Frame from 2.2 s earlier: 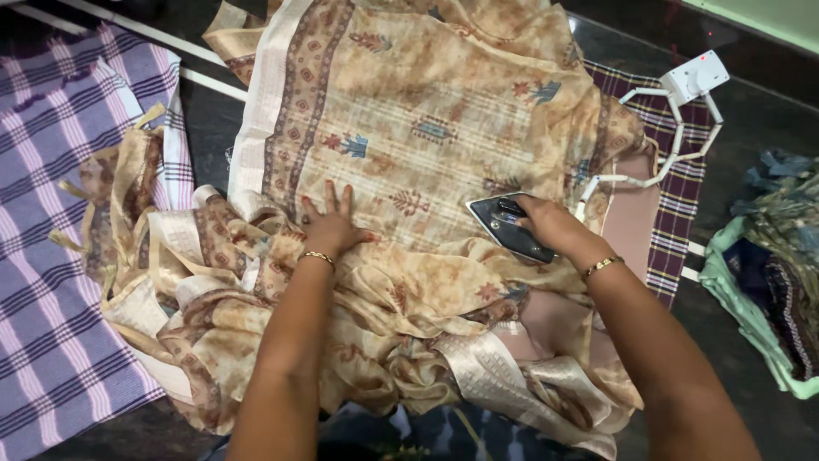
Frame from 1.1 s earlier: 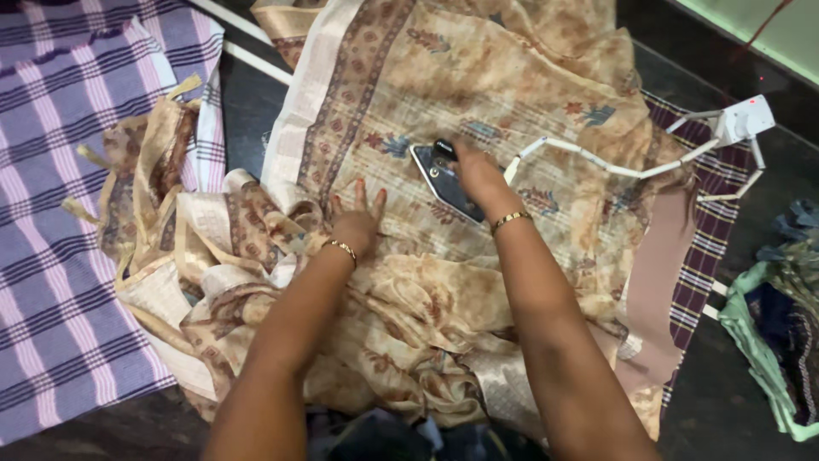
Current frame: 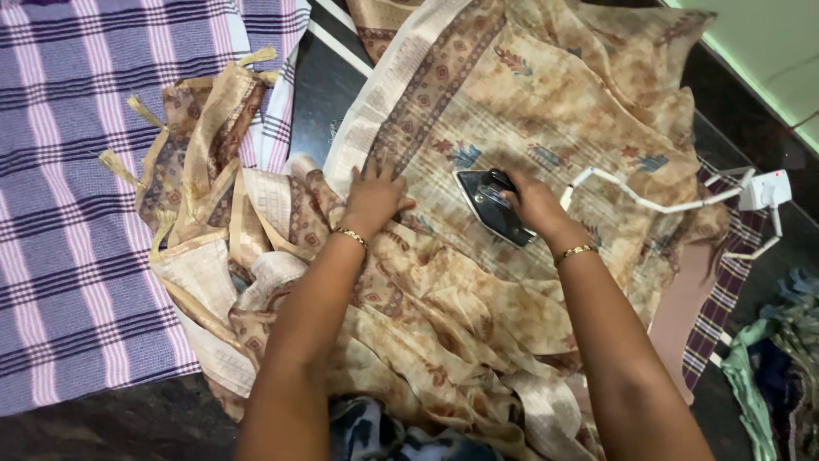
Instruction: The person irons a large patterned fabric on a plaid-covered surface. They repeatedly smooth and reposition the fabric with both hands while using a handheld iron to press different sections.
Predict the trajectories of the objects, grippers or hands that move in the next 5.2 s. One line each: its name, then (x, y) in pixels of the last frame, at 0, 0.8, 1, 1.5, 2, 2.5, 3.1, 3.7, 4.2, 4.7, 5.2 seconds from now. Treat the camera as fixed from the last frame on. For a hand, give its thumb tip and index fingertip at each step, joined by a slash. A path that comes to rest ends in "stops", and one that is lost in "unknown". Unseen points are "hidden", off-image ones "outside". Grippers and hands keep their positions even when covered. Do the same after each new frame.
black and steel corded iron: (494, 205) (403, 116) (399, 106) (380, 117) (391, 119) (457, 157) (498, 214) (463, 199) (389, 145) (408, 151) (506, 204)
left hand: (410, 205)/(397, 180) (391, 198)/(348, 131) (389, 199)/(342, 131) (383, 206)/(339, 136) (384, 211)/(358, 135) (387, 214)/(364, 138) (389, 198)/(372, 150) (422, 232)/(382, 179) (415, 227)/(373, 179) stops
right hand: (502, 195)/(503, 171) (411, 101)/(412, 77) (403, 86)/(408, 65) (385, 104)/(384, 83) (396, 99)/(401, 81) (464, 142)/(475, 128) (508, 208)/(514, 186) (470, 196)/(469, 170) (397, 132)/(394, 114) (411, 138)/(420, 122) (517, 190)/(531, 178)

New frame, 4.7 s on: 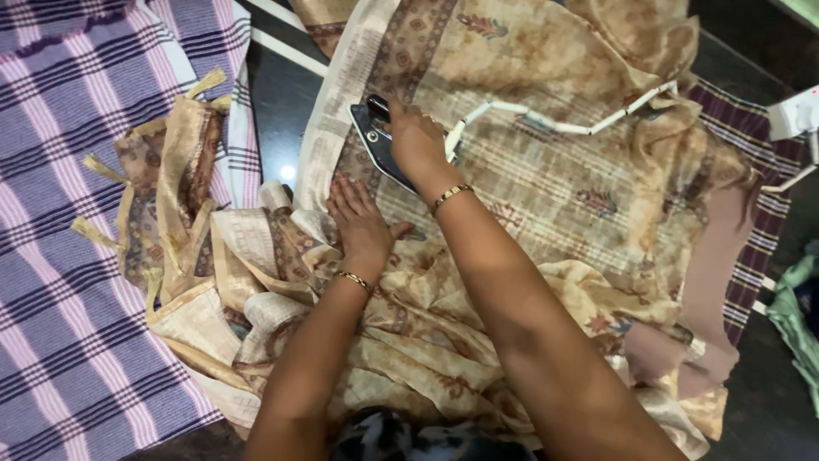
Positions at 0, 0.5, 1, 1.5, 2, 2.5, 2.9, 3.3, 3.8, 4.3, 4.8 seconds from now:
black and steel corded iron: (388, 143) (504, 181) (589, 216) (601, 205) (597, 226) (601, 221) (603, 202) (586, 238) (554, 207) (473, 163) (384, 134)
left hand: (410, 224)/(357, 180) (409, 221)/(354, 175) (426, 205)/(406, 184) (527, 241)/(530, 189) (526, 244)/(529, 188) (521, 254)/(510, 200) (519, 244)/(511, 182) (461, 244)/(438, 168) (411, 235)/(426, 173) (399, 219)/(384, 183) (386, 203)/(370, 188)
right hand: (389, 128)/(395, 108) (514, 164)/(527, 148) (604, 202)/(621, 193) (617, 192)/(635, 180) (623, 213)/(627, 201) (631, 204)/(634, 190) (636, 184)/(639, 167) (607, 230)/(613, 211) (561, 192)/(575, 176) (484, 147)/(489, 133) (395, 110)/(391, 100)

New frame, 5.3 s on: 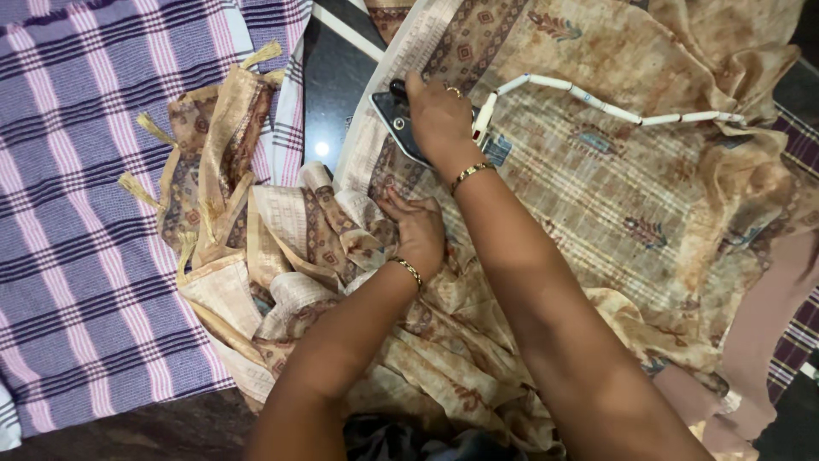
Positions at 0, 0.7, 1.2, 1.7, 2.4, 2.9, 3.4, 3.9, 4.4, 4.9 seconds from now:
black and steel corded iron: (406, 123) (461, 138) (586, 219) (637, 264) (635, 303) (708, 341) (762, 379) (814, 400) stops
beige patterned saree: (484, 243) (484, 243) (484, 243) (484, 243) (484, 243) (484, 243) (484, 243) (484, 243) (487, 274) (494, 282)
left hand: (434, 233)/(412, 203) (427, 231)/(418, 202) (439, 221)/(418, 200) (552, 272)/(544, 247) (524, 290)/(531, 256) (511, 277)/(515, 245) (512, 278)/(509, 248) (531, 283)/(526, 262) (557, 300)/(569, 285) (532, 299)/(543, 283)
right hand: (421, 99)/(418, 88) (482, 105)/(481, 93) (610, 189)/(615, 185) (656, 239)/(664, 231) (644, 283)/(642, 258) (721, 313)/(717, 299) (759, 356)/(790, 347) (794, 333)/(809, 320) (650, 320)/(648, 293) (631, 337)/(624, 332)

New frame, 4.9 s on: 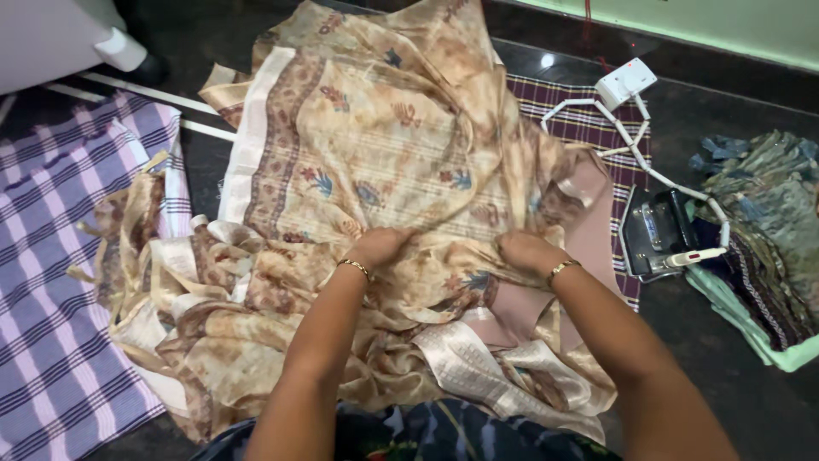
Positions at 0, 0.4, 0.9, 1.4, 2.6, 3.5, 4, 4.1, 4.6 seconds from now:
left hand: (401, 247)/(410, 235) (362, 292)/(363, 292) (392, 241)/(394, 235) (402, 243)/(407, 227) (389, 271)/(390, 268) (381, 235)/(375, 209) (358, 232)/(358, 215) (346, 233)/(340, 217) (374, 228)/(365, 204)
right hand: (503, 251)/(503, 252) (478, 304)/(475, 298) (505, 200)/(511, 198) (534, 203)/(532, 195) (534, 268)/(515, 255) (550, 196)/(551, 190) (519, 199)/(518, 191) (527, 196)/(521, 187) (515, 218)/(514, 197)

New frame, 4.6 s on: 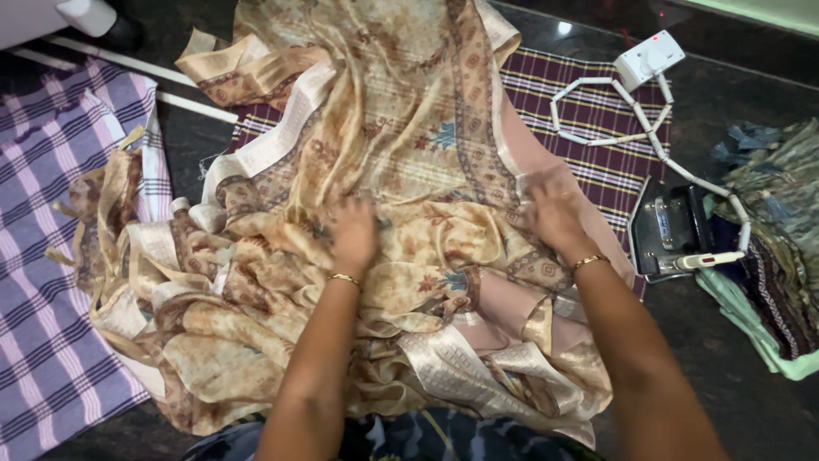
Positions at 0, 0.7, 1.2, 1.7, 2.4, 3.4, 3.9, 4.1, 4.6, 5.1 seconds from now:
beige patterned saree: (371, 233) (366, 249) (362, 246) (366, 241) (359, 240) (376, 238) (367, 235) (365, 227) (364, 226) (377, 217)
left hand: (373, 221)/(364, 195) (421, 311)/(431, 302) (326, 201)/(337, 187) (268, 207)/(263, 196) (298, 189)/(300, 180) (258, 213)/(247, 214) (307, 165)/(303, 157) (311, 167)/(304, 158) (299, 148)/(291, 148) (264, 135)/(259, 137)
right hand: (527, 215)/(526, 192) (520, 320)/(527, 319) (393, 277)/(387, 234) (327, 292)/(313, 256) (356, 244)/(358, 224) (450, 260)/(437, 242) (445, 218)/(445, 212) (482, 175)/(492, 159) (553, 146)/(563, 135) (662, 136)/(647, 128)

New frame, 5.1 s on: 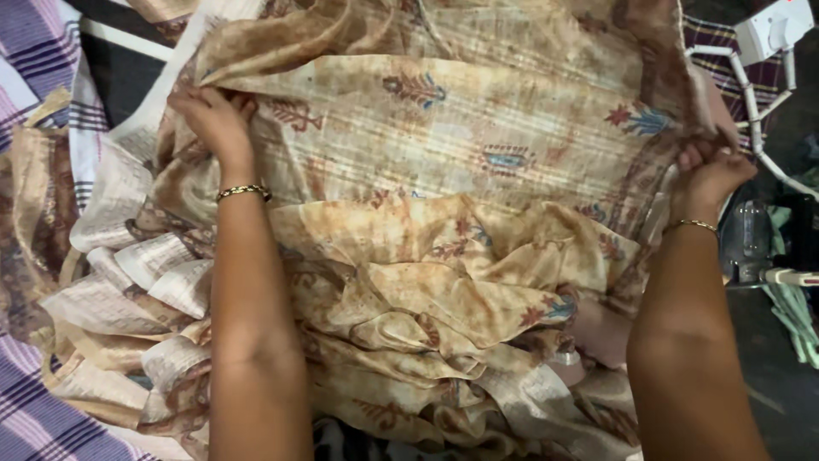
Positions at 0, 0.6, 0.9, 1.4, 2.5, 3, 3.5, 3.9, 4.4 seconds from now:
beige patterned saree: (397, 224) (395, 238) (392, 245) (400, 236) (361, 234) (368, 233) (372, 233) (372, 234) (389, 235)
left hand: (209, 89)/(198, 89) (443, 227)/(439, 205) (439, 276)/(451, 271) (445, 279)/(441, 274) (514, 266)/(511, 247) (532, 284)/(545, 266) (527, 292)/(539, 272) (543, 281)/(530, 263) (606, 356)/(610, 297)
right hand: (736, 151)/(719, 137) (502, 239)/(516, 210) (512, 291)/(532, 262) (541, 262)/(562, 235) (615, 209)/(620, 202) (661, 204)/(669, 195) (595, 226)/(610, 197) (611, 212)/(621, 190) (622, 254)/(625, 256)

